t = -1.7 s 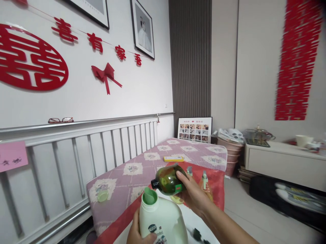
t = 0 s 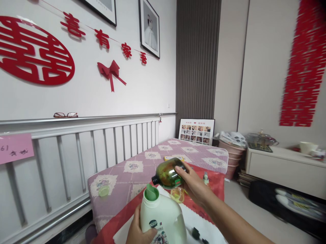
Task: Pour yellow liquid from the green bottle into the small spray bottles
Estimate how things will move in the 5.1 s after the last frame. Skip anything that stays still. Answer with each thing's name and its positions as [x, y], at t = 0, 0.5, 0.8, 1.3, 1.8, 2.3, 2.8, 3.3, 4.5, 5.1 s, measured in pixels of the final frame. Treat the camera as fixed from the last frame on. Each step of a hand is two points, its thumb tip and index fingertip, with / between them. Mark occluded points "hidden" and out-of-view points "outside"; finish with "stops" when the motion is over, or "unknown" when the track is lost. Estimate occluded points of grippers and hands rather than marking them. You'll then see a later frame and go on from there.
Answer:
dark green translucent bottle: [170, 173] [169, 172] [170, 171] [170, 171] [170, 170] [172, 169] [172, 168] stops
right hand: [173, 165]/[173, 160] [172, 164]/[172, 159] [172, 164]/[173, 158] [172, 164]/[173, 157] [172, 162]/[174, 156] [174, 162]/[175, 155] [175, 161]/[175, 154] [175, 161]/[175, 153] [174, 161]/[175, 150] [175, 160]/[175, 150]

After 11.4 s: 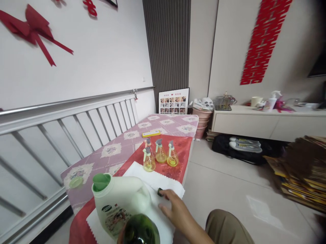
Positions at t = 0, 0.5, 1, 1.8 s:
dark green translucent bottle: hidden [143, 235] outside outside
dark pump head with white tube: [161, 192] [163, 189] [192, 233] outside
right hand: [160, 206]/[157, 195] [165, 192]/[161, 188] [199, 241]/[186, 237] outside

